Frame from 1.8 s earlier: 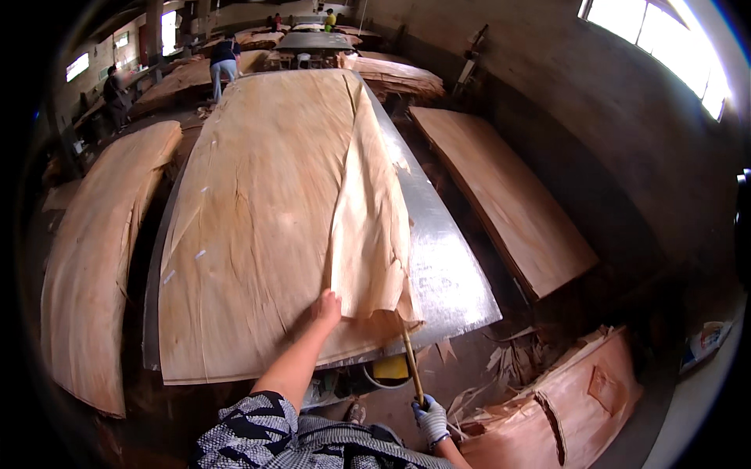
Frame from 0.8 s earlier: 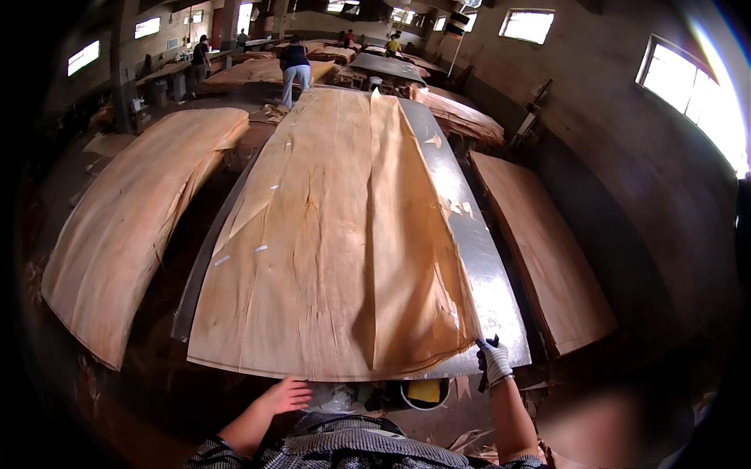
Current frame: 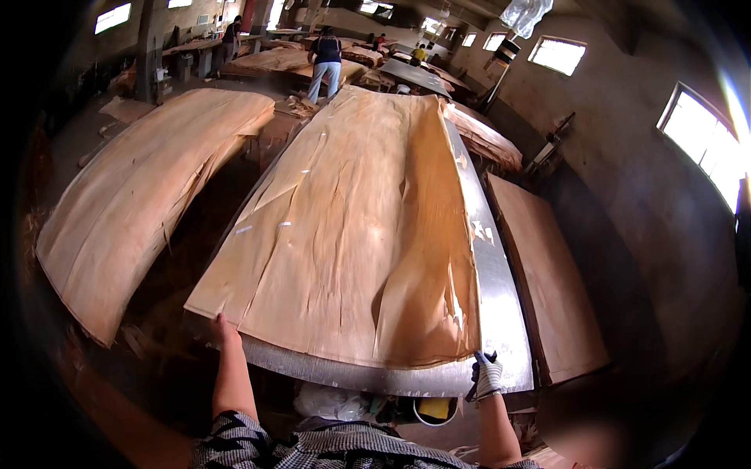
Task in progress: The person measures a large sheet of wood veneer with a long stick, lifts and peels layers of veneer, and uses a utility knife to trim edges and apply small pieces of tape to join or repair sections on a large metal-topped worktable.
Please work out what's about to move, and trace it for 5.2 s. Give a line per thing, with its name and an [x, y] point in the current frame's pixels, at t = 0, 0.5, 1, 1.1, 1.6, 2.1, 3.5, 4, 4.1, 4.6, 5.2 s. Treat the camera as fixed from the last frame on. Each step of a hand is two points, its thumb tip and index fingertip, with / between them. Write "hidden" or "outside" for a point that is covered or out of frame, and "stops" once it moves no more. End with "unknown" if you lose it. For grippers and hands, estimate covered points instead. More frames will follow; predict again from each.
large pale veneer sheet: [358, 223] [346, 225] [363, 225] [365, 224] [387, 231] [415, 248] [367, 256] [337, 254] [344, 253] [350, 231] [366, 249]
long bamboo stick: [479, 311] [471, 336] [446, 414] [432, 394] [486, 381] [523, 397] [398, 323] [411, 256] [409, 253] [390, 254] [395, 258]
left hand: [222, 315]/[219, 311] [220, 321]/[218, 319] [228, 332]/[229, 330] [252, 334]/[250, 332] [271, 339]/[270, 334] [262, 338]/[260, 333] [206, 329]/[203, 324] [243, 338]/[246, 340] [246, 339]/[248, 340] [240, 339]/[241, 340] [241, 336]/[242, 336]
right hand: [477, 354]/[480, 359] [475, 376]/[476, 377] [436, 458]/[438, 462] [421, 424]/[423, 427] [483, 398]/[485, 400] [515, 459]/[518, 461] [389, 418]/[395, 406] [405, 392]/[406, 397] [398, 395]/[399, 396] [384, 412]/[386, 409] [384, 403]/[387, 398]

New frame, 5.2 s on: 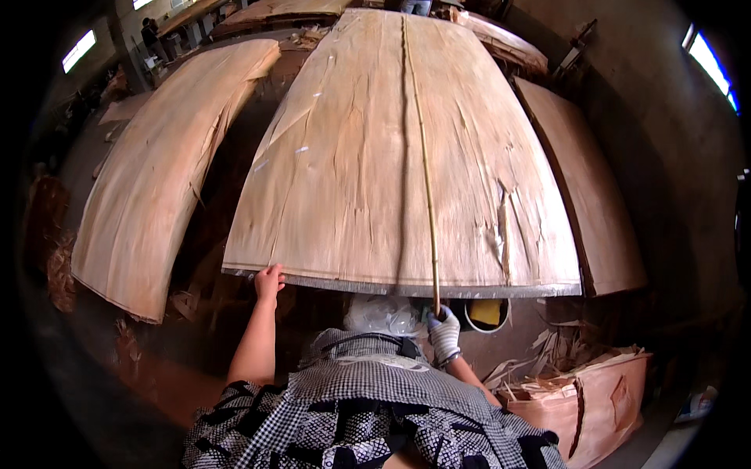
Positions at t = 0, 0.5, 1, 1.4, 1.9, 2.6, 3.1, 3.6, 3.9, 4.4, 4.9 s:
large pale veneer sheet: [393, 152] [502, 194] stops
long bamboo stick: [425, 158] [434, 152] [436, 162] [440, 171] stops
left hand: [279, 266]/[280, 267] [319, 274]/[312, 251] [358, 286]/[353, 260] [381, 297]/[380, 274] [470, 369]/[485, 351] [484, 383]/[491, 379] [457, 388]/[460, 382] [454, 389]/[455, 382] [473, 389]/[475, 383] [480, 392]/[481, 386] [472, 393]/[473, 387]
right hand: [430, 313]/[433, 307] [432, 295]/[440, 291] [440, 314]/[444, 296] [460, 392]/[462, 391] [511, 449]/[513, 446] outside [568, 421]/[576, 420] [585, 417]/[583, 418] [575, 423]/[575, 425] [569, 408]/[578, 408] [578, 403]/[576, 405]

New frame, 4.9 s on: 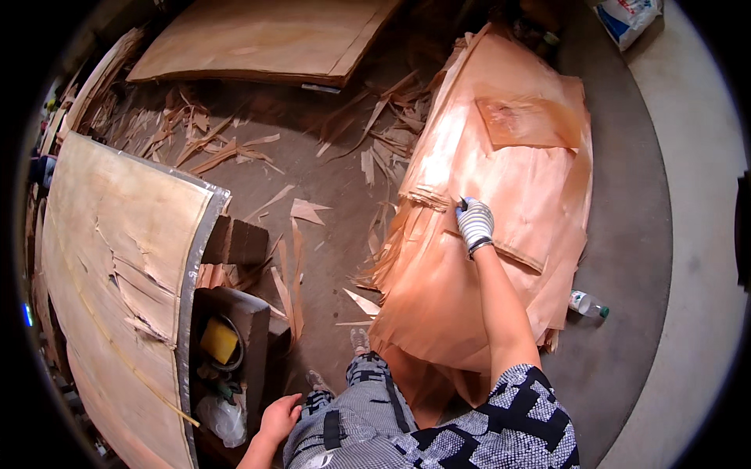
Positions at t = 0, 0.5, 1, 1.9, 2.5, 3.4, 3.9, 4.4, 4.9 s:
pink veneer sheet with a knot: [493, 170] [498, 185] [495, 202] [391, 250] [389, 260] [467, 286] [484, 284] [474, 272] [418, 275]
left hand: [301, 409]/[300, 396] [304, 406]/[303, 394] [310, 409]/[309, 396] [318, 290]/[324, 291] [312, 304]/[323, 296] [377, 355]/[381, 327] [413, 361]/[408, 331] [396, 360]/[388, 317] [321, 308]/[322, 301]
right hand: [459, 206]/[464, 207] [450, 248]/[459, 239] [437, 252]/[459, 235] [406, 312]/[404, 301] [407, 329]/[412, 330] [525, 319]/[531, 322] [519, 334]/[524, 336] [538, 275]/[522, 266] [491, 326]/[498, 326]

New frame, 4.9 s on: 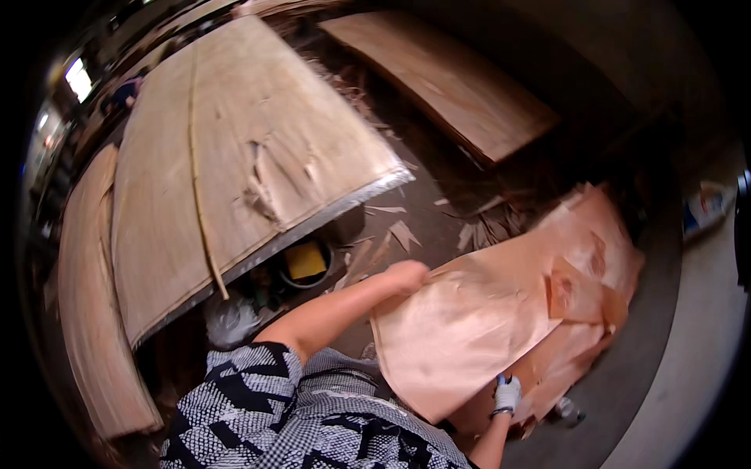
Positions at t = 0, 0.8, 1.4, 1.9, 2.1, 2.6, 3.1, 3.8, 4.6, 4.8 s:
pink veneer sheet with a knot: [487, 305] [364, 169] [236, 167] [248, 181] [247, 179] [214, 182] [266, 176] [262, 178] [241, 147] [241, 147]
black utility knife: hidden hidden hidden hidden hidden hidden [363, 238] [366, 229] [289, 203] [273, 197]
left hand: [419, 287]/[421, 284] [237, 258]/[239, 231] [237, 259]/[240, 259] [226, 252]/[224, 248] [223, 249]/[220, 245] [219, 246]/[216, 240] [244, 244]/[236, 235] [228, 229]/[211, 213] [239, 200]/[237, 184] [259, 174]/[259, 158]
right hand: [500, 379]/[504, 381] [407, 108]/[419, 101] [270, 175]/[266, 169] [323, 228]/[332, 225] [333, 226]/[342, 221] [228, 245]/[225, 223] [353, 209]/[359, 206] [341, 205]/[349, 206] [299, 198]/[301, 194] [267, 205]/[274, 211]

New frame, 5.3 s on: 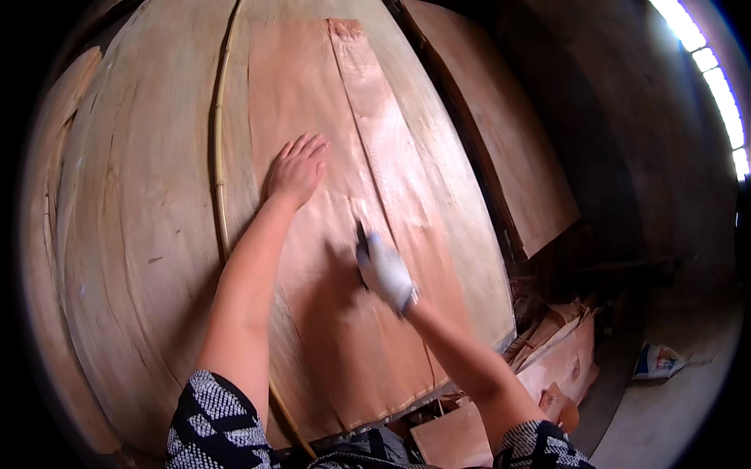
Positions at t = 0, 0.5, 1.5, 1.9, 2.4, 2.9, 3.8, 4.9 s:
pink veneer sheet with a knot: [346, 193] [346, 193] [346, 193] [346, 193] [346, 193] [346, 193] [325, 113] [176, 344]
black utility knife: [361, 238] [317, 261] [341, 159] [398, 224] [465, 426] [397, 336] stops
left hand: [321, 162]/[326, 141] [321, 155]/[322, 132] [330, 167]/[325, 123] [363, 182]/[365, 151] [399, 217]/[402, 189] [395, 224]/[393, 194] [369, 228]/[334, 191] [151, 429]/[146, 420]
right hand: [360, 252]/[367, 247] [324, 270]/[328, 271] [352, 168]/[357, 166] [407, 238]/[414, 234] [457, 420]/[465, 414] [426, 295]/[441, 277] [373, 160]/[366, 135] [371, 420]/[365, 415]

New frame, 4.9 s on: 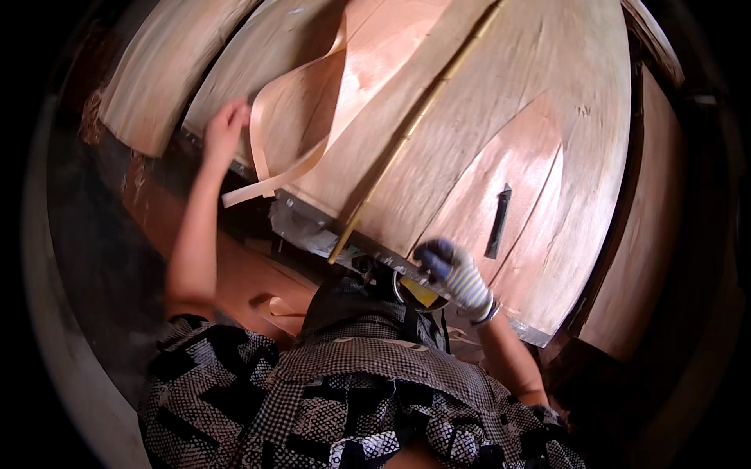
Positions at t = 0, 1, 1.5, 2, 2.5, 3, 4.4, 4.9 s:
white tape strip: hidden [391, 338] [405, 324] [349, 266] [542, 401] [565, 311] [539, 95] [542, 126]
left hand: [240, 108]/[241, 105] [352, 302]/[372, 301] [414, 323]/[430, 313] [410, 301]/[421, 282] [448, 339]/[463, 315] [558, 318]/[551, 316] [503, 100]/[504, 80] [521, 89]/[519, 71]
right hand: [424, 256]/[420, 252] [433, 359]/[436, 349] [434, 346]/[435, 342] [434, 285]/[433, 287] [525, 380]/[522, 379] [587, 306]/[577, 304] [532, 115]/[529, 120] [522, 81]/[523, 86]

